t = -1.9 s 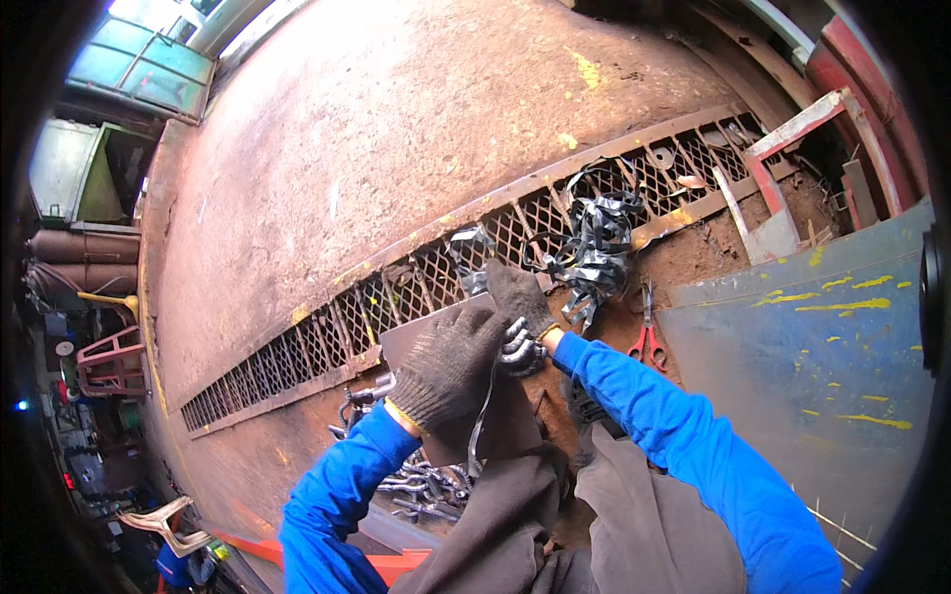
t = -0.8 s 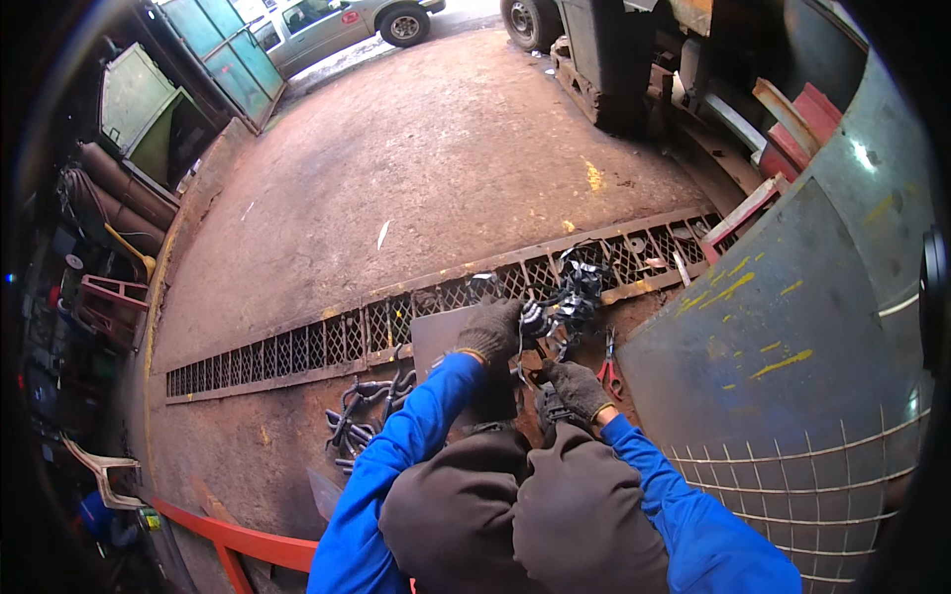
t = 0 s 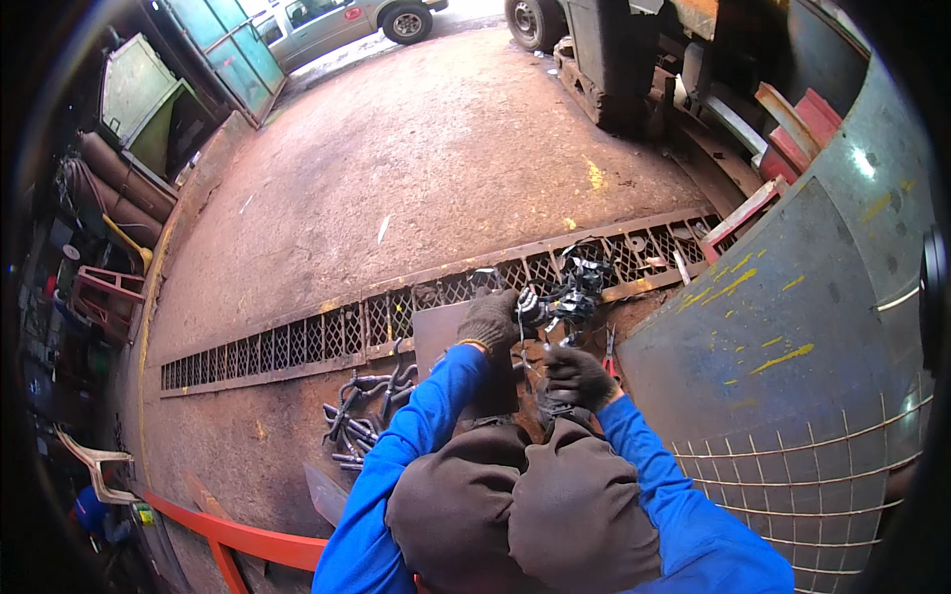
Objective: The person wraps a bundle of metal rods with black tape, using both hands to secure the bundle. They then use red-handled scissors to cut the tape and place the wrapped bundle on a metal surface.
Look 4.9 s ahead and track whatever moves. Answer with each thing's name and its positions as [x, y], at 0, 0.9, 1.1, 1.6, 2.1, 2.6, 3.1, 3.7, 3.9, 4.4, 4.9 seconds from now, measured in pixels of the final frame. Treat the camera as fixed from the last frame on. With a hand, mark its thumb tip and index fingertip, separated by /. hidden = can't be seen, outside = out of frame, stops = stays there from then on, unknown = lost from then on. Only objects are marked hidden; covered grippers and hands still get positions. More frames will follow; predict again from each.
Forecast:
bundle of bent metal rods: [516, 315] [510, 306] [518, 310] [496, 324] [500, 321] [504, 320] [497, 332] [496, 338] [498, 338] [495, 347] [519, 319]
black tape strip: [532, 350] [526, 345] [536, 341] [532, 354] [540, 354] [548, 343] [558, 357] [553, 282] [527, 282] [527, 313] [507, 358]
left hand: [523, 326]/[515, 305] [516, 317]/[506, 295] [529, 326]/[513, 293] [505, 312]/[505, 302] [508, 318]/[506, 299] [525, 317]/[521, 306] [518, 299]/[516, 299] [489, 292]/[505, 306] [490, 294]/[506, 309] [504, 308]/[522, 327] [505, 305]/[505, 308]
right hand: [558, 350]/[560, 358] [544, 371]/[538, 361] [556, 371]/[541, 346] [550, 373]/[541, 342] [554, 397]/[547, 372] [569, 375]/[562, 349] [559, 391]/[555, 382] [583, 243]/[579, 244] [543, 216]/[542, 221] [516, 245]/[519, 248] [501, 337]/[503, 341]

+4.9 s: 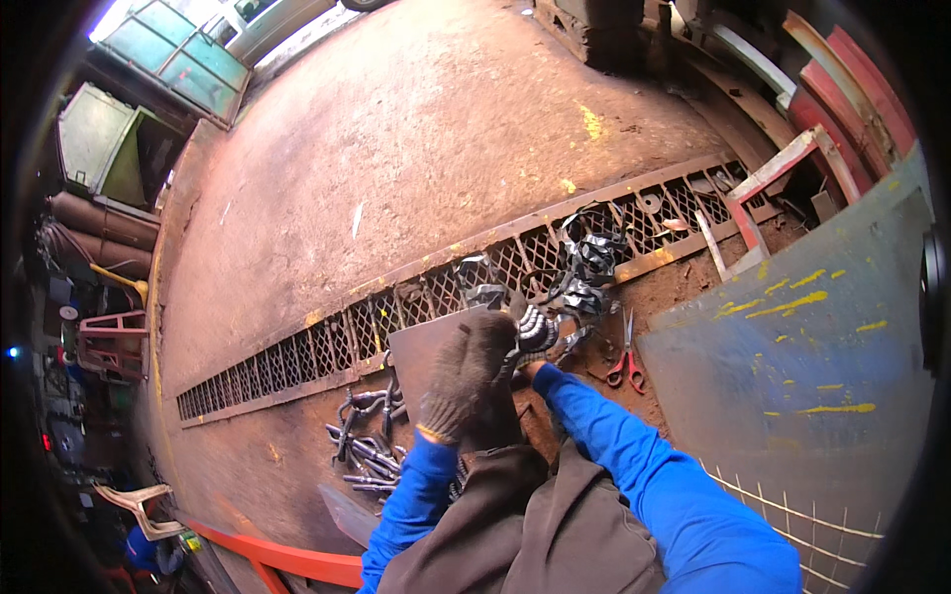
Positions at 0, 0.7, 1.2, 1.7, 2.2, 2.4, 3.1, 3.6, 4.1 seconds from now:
bundle of bent metal rods: [513, 340] [524, 331] [513, 312] [503, 312] [505, 320] [505, 324] [503, 334] [510, 333] [524, 313]
black tape strip: [514, 353] [542, 351] [556, 360] [564, 376] [552, 391] [528, 383] [499, 269] [568, 321] [537, 343]
left hand: [491, 329]/[495, 323] [538, 329]/[534, 297] [528, 321]/[501, 294] [515, 312]/[496, 282] [519, 326]/[494, 304] [513, 325]/[517, 313] [510, 330]/[497, 310] [511, 348]/[495, 329] [521, 334]/[515, 298]
right hand: [504, 330]/[508, 334] [536, 362]/[547, 360] [570, 406]/[561, 387] [595, 484]/[590, 468] [575, 447]/[576, 427] [544, 445]/[556, 429] [467, 231]/[491, 216] [524, 291]/[522, 288] [546, 365]/[539, 352]

